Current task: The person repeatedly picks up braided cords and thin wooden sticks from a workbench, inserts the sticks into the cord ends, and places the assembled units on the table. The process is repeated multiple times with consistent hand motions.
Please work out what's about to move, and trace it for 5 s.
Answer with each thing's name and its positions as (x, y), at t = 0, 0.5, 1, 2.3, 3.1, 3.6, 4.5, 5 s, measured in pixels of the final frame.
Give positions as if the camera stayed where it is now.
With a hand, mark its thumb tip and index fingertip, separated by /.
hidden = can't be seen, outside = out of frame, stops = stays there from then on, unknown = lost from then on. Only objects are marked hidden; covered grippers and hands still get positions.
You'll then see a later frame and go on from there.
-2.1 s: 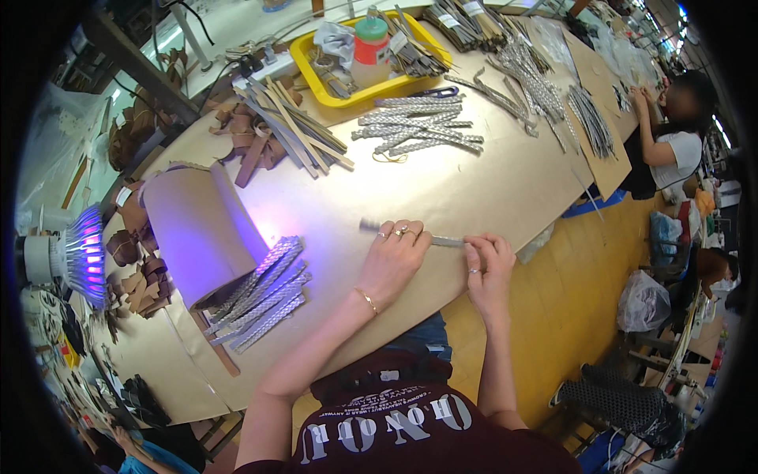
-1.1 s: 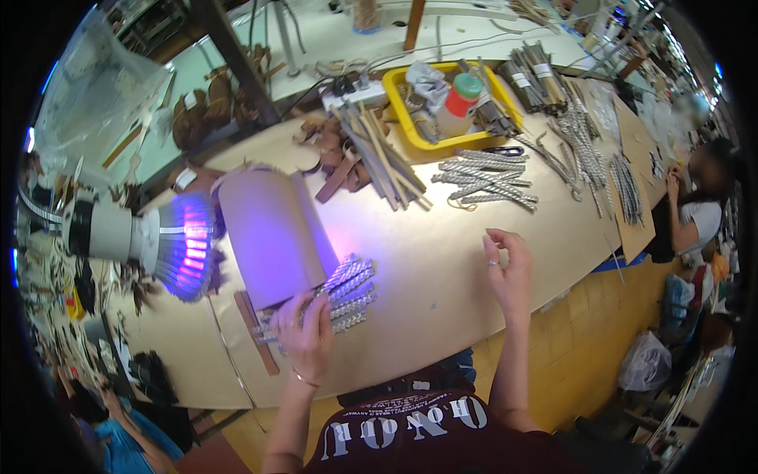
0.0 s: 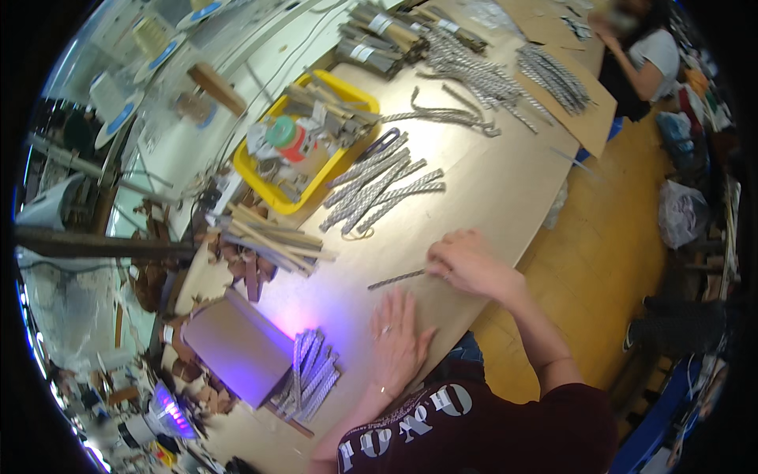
silver braided cord: (415, 274) (420, 267) (410, 277) (385, 305) (394, 303) (393, 300) stops
thin gray strip: (573, 161) (573, 161) (573, 158) (336, 349) (354, 330) (358, 327) (371, 315) (375, 310)
left hand: (428, 325)/(406, 293) (439, 319)/(418, 287) (430, 313)/(400, 280) (370, 339)/(354, 325) (377, 341)/(354, 324) (379, 341)/(351, 323) (381, 342)/(355, 324) (403, 337)/(369, 312)
right hand: (432, 263)/(438, 258) (580, 135)/(587, 139) (573, 144)/(579, 145) (383, 321)/(391, 314) (367, 315)/(378, 314) (362, 314)/(375, 312) (378, 310)/(389, 307) (386, 306)/(400, 300)

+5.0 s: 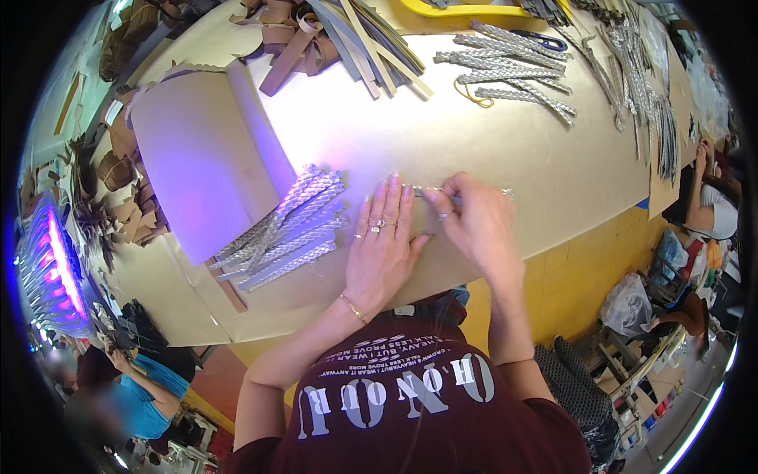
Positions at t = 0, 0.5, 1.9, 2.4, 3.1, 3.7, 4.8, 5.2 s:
silver braided cord: (448, 191) (443, 194) (440, 192) (436, 195) (434, 194) (435, 194) (386, 237) (266, 266)
thin gray strip: (448, 194) (442, 197) (437, 195) (433, 196) (431, 196) (432, 195) (387, 232) hidden
left hand: (420, 237)/(405, 187) (421, 240)/(407, 187) (453, 240)/(452, 189) (465, 249)/(456, 190) (477, 249)/(473, 194) (474, 250)/(473, 194) (385, 238)/(382, 233) (316, 248)/(309, 240)
right hand: (434, 192)/(450, 196) (450, 194)/(463, 200) (479, 195)/(492, 203) (496, 189)/(502, 201) (498, 189)/(504, 201) (502, 188)/(509, 195) (515, 180)/(526, 177) (515, 81)/(521, 66)

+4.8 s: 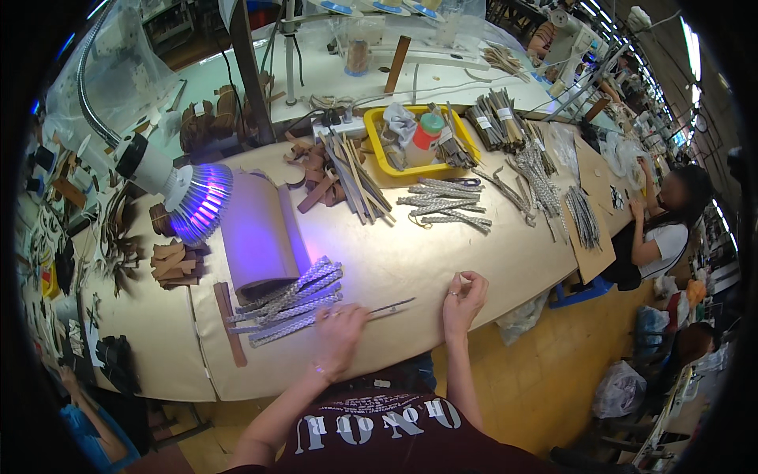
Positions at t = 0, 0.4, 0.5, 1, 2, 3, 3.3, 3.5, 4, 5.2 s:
silver braided cord: (367, 315) (281, 317) (281, 316) hidden hidden hidden hidden hidden hidden hidden
silver braided cord: hidden hidden hidden (462, 217) (415, 279) stops
left hand: (366, 320)/(363, 315) (318, 314)/(316, 303) (349, 321)/(348, 309) (385, 321)/(390, 309) (410, 329)/(396, 290) (406, 325)/(404, 293) (435, 302)/(442, 278) (463, 250)/(468, 232) (450, 222)/(456, 206) (330, 178)/(329, 170)
right hand: (456, 277)/(464, 274) (448, 212)/(451, 202) (444, 210)/(444, 202) (455, 241)/(455, 231) (470, 283)/(475, 271) (468, 156)/(475, 153) (465, 153)/(473, 153) (463, 153)/(471, 151) (461, 143)/(469, 144) (351, 198)/(360, 200)

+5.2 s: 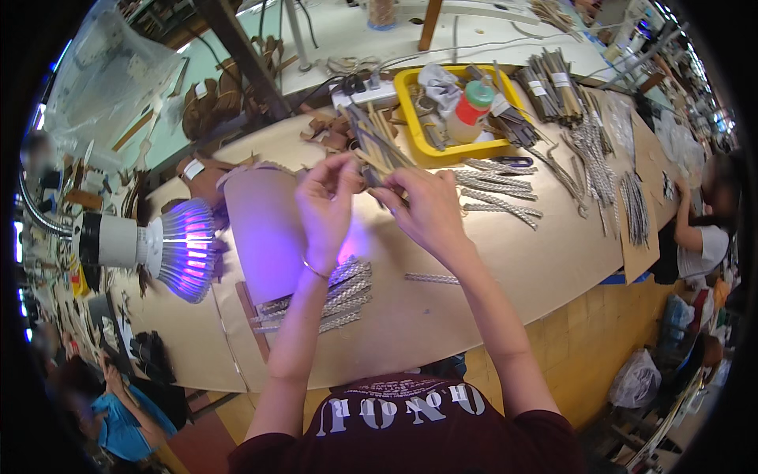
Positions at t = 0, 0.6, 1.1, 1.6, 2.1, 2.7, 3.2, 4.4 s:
thin gray strip: (371, 177) (379, 161) (403, 207) (426, 250) (428, 246) (425, 254) (424, 271) (535, 292)
left hand: (354, 167)/(351, 155) (372, 178)/(368, 163) (386, 199)/(388, 188) (416, 259)/(420, 243) (422, 271)/(430, 253) (419, 274)/(423, 261) (412, 259)/(423, 265) (354, 247)/(350, 240)
right hand: (380, 191)/(391, 191) (383, 170)/(392, 173) (419, 224)/(421, 228) (433, 263)/(432, 258) (437, 272)/(438, 263) (436, 275)/(436, 267) (431, 300)/(439, 263) (539, 262)/(565, 263)

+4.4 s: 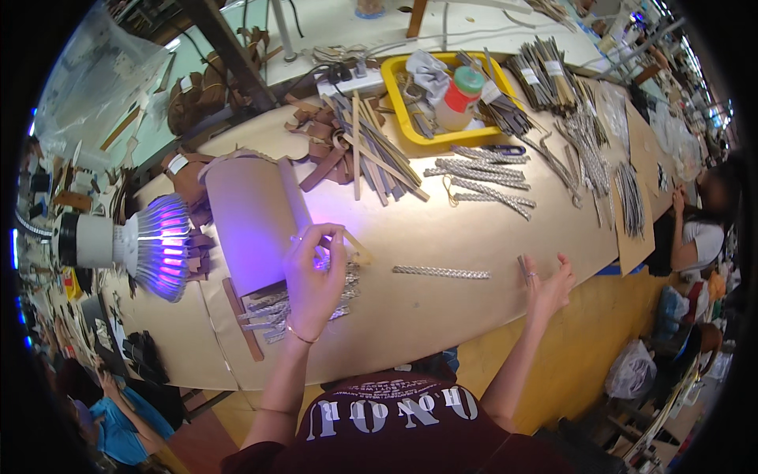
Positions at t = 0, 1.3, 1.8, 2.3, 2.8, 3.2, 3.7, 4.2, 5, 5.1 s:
curled backing paper: (353, 243) (336, 212) stops
thin gray strip: hidden (367, 213) (381, 217) (395, 227) (260, 304) (342, 212) (472, 265) (544, 290) stops
curled backing paper: hidden hidden hidden hidden (399, 240) (365, 230) (348, 223) stops
left hand: (340, 239)/(336, 233) (377, 244)/(377, 225) (412, 274)/(418, 255) (412, 278)/(416, 260) (202, 356)/(192, 336) (386, 339)/(373, 324) (449, 349)/(455, 332) (436, 348)/(449, 331) (440, 346)/(445, 336) (438, 346)/(444, 335)
right hand: (533, 253)/(560, 255) (417, 235)/(430, 226) (426, 278)/(426, 268) (420, 278)/(424, 271) (436, 229)/(439, 229) (374, 224)/(379, 223) (472, 262)/(459, 271) (538, 267)/(544, 292) (378, 141)/(388, 138) (379, 138)/(388, 134)

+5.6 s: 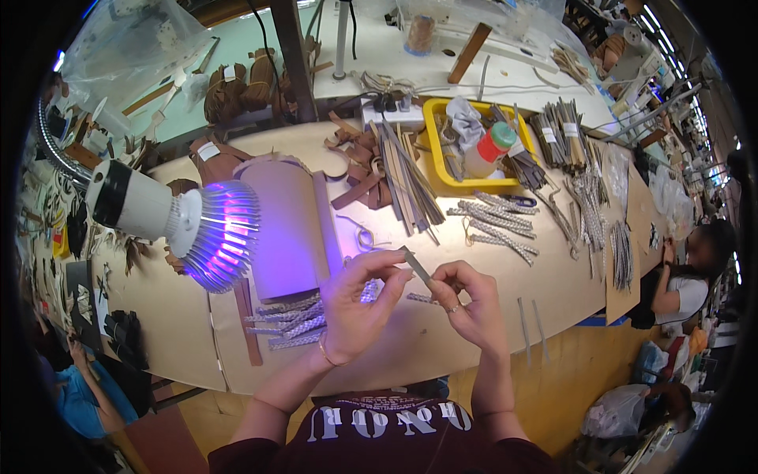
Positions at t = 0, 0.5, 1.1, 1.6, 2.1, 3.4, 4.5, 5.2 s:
flat tan strip: hidden hidden hidden (421, 197) (407, 261) hidden hidden hidden
left hand: (406, 278)/(392, 251) (391, 261)/(389, 244) (382, 290)/(384, 279) (376, 259)/(380, 239) (384, 240)/(387, 228) (406, 212)/(401, 193) (405, 263)/(404, 249) (402, 264)/(402, 245)
right hand: (428, 282)/(433, 281) (432, 279)/(434, 282) (415, 170)/(420, 168) (425, 214)/(420, 219) (425, 287)/(423, 288) (441, 219)/(445, 221) (457, 268)/(456, 259) (432, 285)/(431, 269)

